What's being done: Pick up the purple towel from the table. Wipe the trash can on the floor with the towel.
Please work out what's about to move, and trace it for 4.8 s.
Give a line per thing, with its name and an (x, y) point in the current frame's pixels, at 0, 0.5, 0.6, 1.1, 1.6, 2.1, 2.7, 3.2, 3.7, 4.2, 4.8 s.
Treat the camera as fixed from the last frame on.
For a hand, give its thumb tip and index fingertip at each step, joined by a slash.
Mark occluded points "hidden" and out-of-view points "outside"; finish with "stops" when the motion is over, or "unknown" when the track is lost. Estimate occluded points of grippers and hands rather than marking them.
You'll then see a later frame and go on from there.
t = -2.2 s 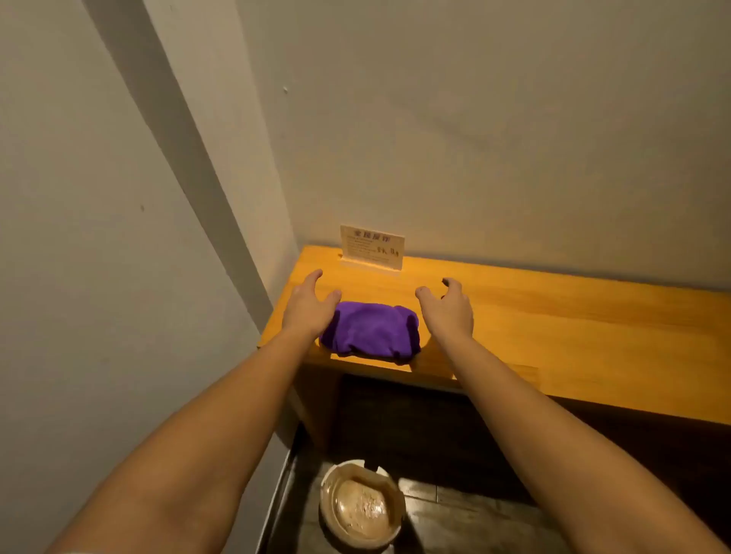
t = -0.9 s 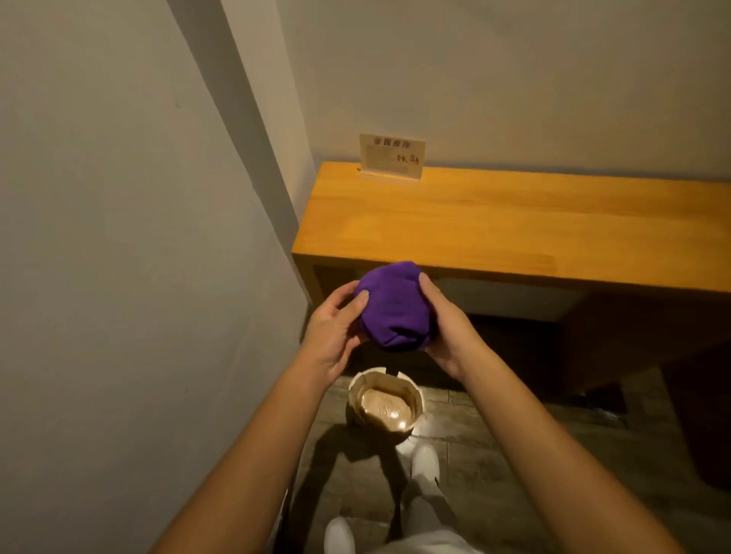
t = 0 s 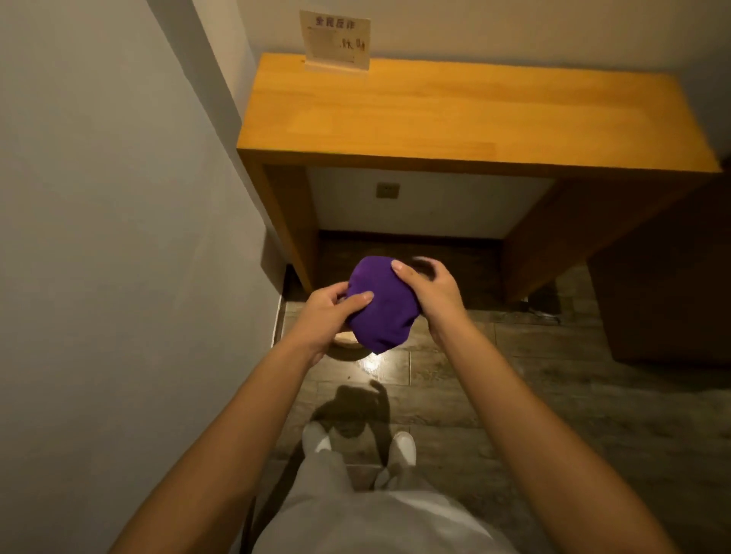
purple towel: (383, 304) (432, 303) (430, 309) (416, 335) (400, 344) (394, 312) (383, 298) (371, 306) (350, 306) (378, 310) (378, 309)
beige trash can: (345, 340) (345, 340) (345, 340) (345, 340) (345, 340) (346, 309) (353, 314) (355, 325) (351, 322) stops
left hand: (375, 292)/(372, 285) (431, 334)/(429, 307) (410, 319)/(415, 305) (368, 322)/(366, 308) (374, 339)/(371, 329) (377, 331)/(374, 325) (352, 305)/(349, 298) (357, 305)/(357, 314) (339, 296)/(345, 304) (346, 303)/(349, 310) (334, 302)/(332, 305)
right hand: (393, 262)/(411, 258) (418, 292)/(440, 281) (420, 295)/(441, 284) (414, 329)/(419, 322) (396, 338)/(406, 331) (387, 305)/(396, 299) (383, 285)/(392, 275) (369, 301)/(373, 299) (347, 308)/(349, 297) (378, 309)/(381, 304) (375, 313)/(378, 307)

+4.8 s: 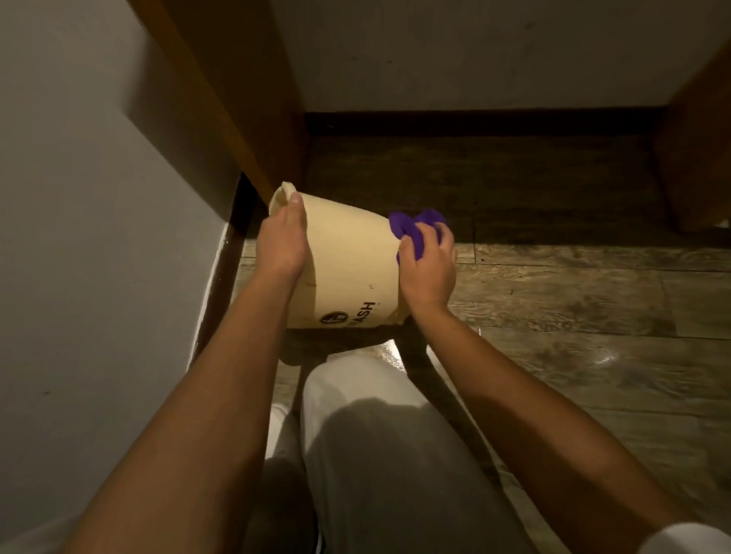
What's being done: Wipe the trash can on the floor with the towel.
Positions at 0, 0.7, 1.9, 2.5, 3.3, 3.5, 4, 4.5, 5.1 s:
purple towel: (415, 228) (337, 207) (398, 228) (381, 229) (466, 281) (400, 231) (459, 296) (480, 275) (441, 282)
beige trash can: (340, 263) (356, 261) (359, 267) (374, 281) (378, 277) (382, 282) (381, 279) (397, 258) (380, 262)
left hand: (293, 192)/(299, 213) (313, 213)/(334, 240) (364, 231)/(345, 185) (354, 228)/(354, 243) (344, 246)/(341, 231) (357, 237)/(367, 238) (358, 251)/(353, 242) (393, 246)/(395, 238) (353, 250)/(366, 260)
right hand: (407, 239)/(415, 228) (341, 217)/(345, 200) (408, 196)/(408, 193) (376, 217)/(384, 202) (473, 233)/(477, 243) (397, 196)/(408, 191) (462, 254)/(478, 250) (501, 230)/(507, 232) (446, 257)/(459, 249)

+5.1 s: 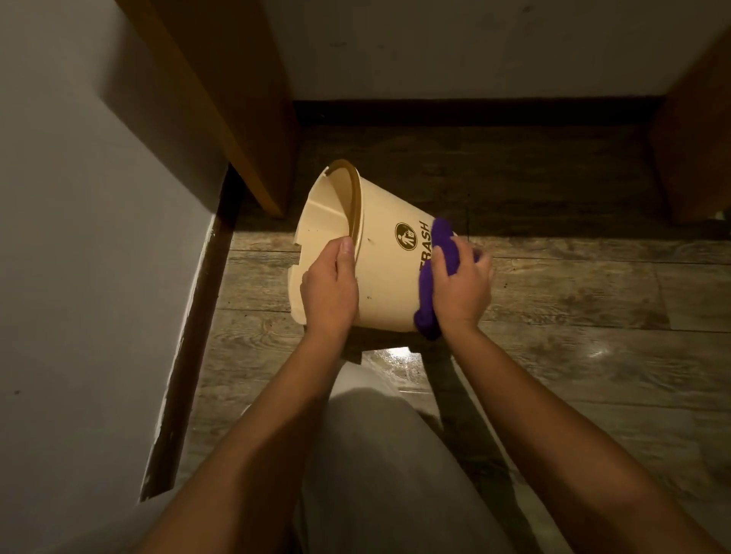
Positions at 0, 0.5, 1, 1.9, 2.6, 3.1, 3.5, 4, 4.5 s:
purple towel: (434, 274) (466, 292) (425, 284) (402, 319) (432, 283) (425, 316) (446, 284) (476, 274) (427, 259)
beige trash can: (371, 254) (381, 267) (384, 263) (421, 246) (416, 237) (392, 233) (386, 244) (386, 256) (376, 251)
left hand: (343, 240)/(356, 251) (347, 202)/(351, 216) (354, 206)/(367, 190) (375, 209)/(383, 207) (393, 300)/(395, 234) (366, 240)/(354, 214) (351, 211)/(356, 230) (321, 223)/(318, 215) (327, 213)/(329, 206)
right hand: (439, 248)/(454, 241) (481, 241)/(489, 242) (433, 242)/(447, 230) (384, 314)/(385, 292) (435, 233)/(452, 211) (412, 270)/(414, 252) (452, 238)/(459, 229) (491, 212)/(489, 216) (418, 231)/(423, 212)

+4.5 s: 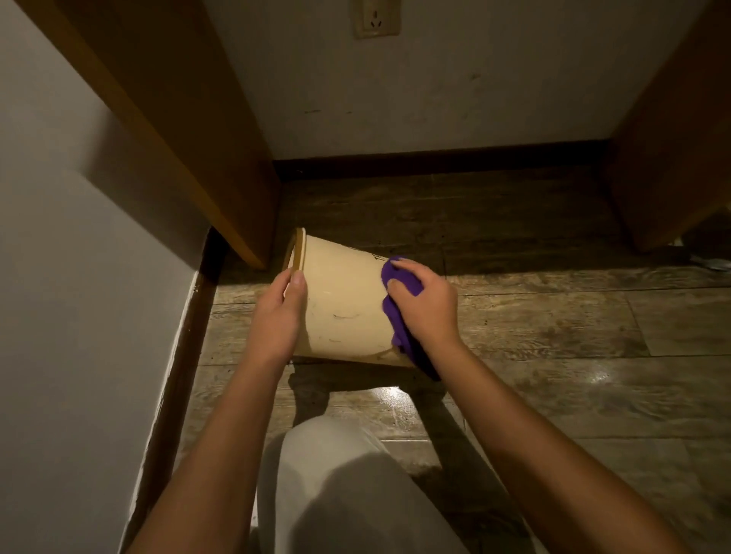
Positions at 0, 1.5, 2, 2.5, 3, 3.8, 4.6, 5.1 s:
purple towel: (400, 306) (346, 292) (409, 353) (394, 282) (347, 284) (358, 274) (480, 302) (397, 276)
beige trash can: (348, 303) (359, 298) (358, 305) (344, 308) (366, 301) (364, 311) (374, 324) (357, 313)
left hand: (298, 271)/(301, 262) (314, 254)/(338, 254) (290, 268)/(307, 272) (330, 312)/(331, 273) (316, 329)/(328, 283) (317, 304)/(322, 272) (312, 325)/(316, 287) (329, 279)/(337, 270)
right hand: (389, 280)/(393, 261) (332, 288)/(336, 253) (402, 333)/(397, 303) (387, 241)/(401, 213) (340, 271)/(350, 256) (351, 282)/(360, 256) (482, 256)/(502, 241) (395, 234)/(416, 220)

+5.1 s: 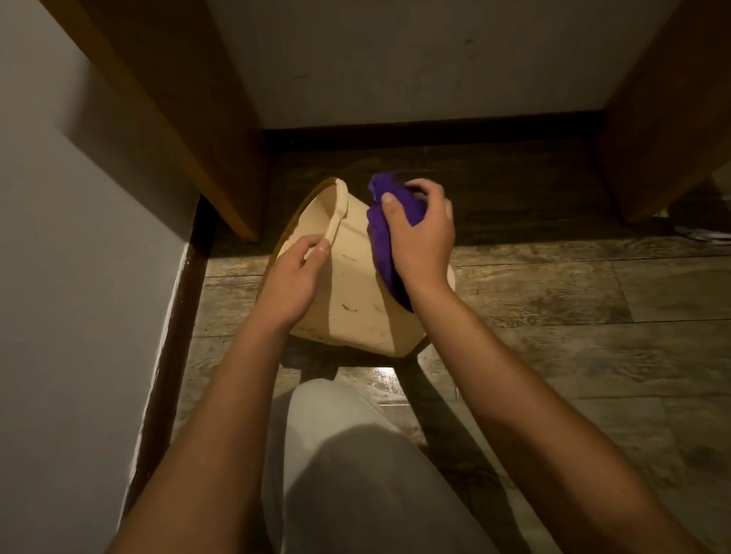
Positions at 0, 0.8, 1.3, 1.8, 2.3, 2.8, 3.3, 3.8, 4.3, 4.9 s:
purple towel: (392, 238) (391, 285) (401, 237) (347, 265) (399, 316) (425, 329) (416, 272) (385, 258) (335, 272) (425, 280)
beige trash can: (352, 274) (337, 281) (354, 282) (357, 273) (350, 262) (351, 266) (349, 260) (334, 252) (339, 254) (332, 260)
left hand: (324, 240)/(331, 232) (284, 250)/(303, 259) (302, 254)/(317, 267) (309, 249)/(325, 257) (306, 242)/(316, 248) (305, 247)/(313, 253) (337, 238)/(337, 231) (316, 251)/(321, 258) (301, 258)/(316, 272) (297, 248)/(304, 250)
right hand: (390, 195)/(411, 181) (384, 262)/(402, 242) (390, 202)/(401, 181) (334, 290)/(331, 255) (396, 277)/(396, 257) (425, 285)/(442, 271) (419, 229)/(434, 211) (373, 230)/(402, 205) (322, 265)/(346, 236) (417, 256)/(440, 240)

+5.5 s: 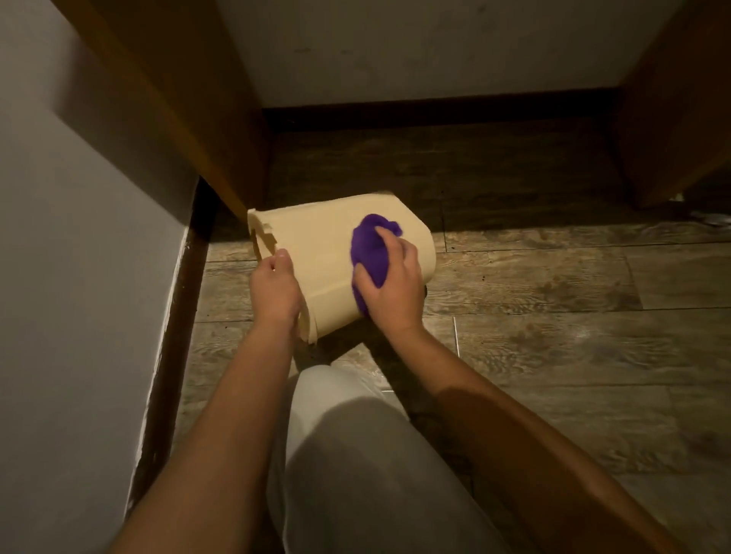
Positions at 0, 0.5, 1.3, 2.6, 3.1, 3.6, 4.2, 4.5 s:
purple towel: (371, 254) (446, 266) (337, 258) (406, 266) (448, 274) (448, 331) (403, 295) (396, 294)
beige trash can: (340, 260) (338, 268) (353, 259) (345, 254) (342, 259) (343, 255) (324, 263) (310, 260)
left hand: (282, 252)/(295, 258) (279, 241)/(290, 248) (286, 212)/(339, 235) (314, 245)/(305, 209) (292, 230)/(290, 205) (292, 207)/(284, 199) (264, 209)/(259, 211) (256, 205)/(252, 206)
right hand: (357, 266)/(381, 229) (449, 243)/(474, 233) (329, 296)/(326, 249) (398, 255)/(416, 221) (444, 247)/(464, 220) (437, 322)/(456, 294) (391, 297)/(411, 262) (385, 280)/(405, 244)

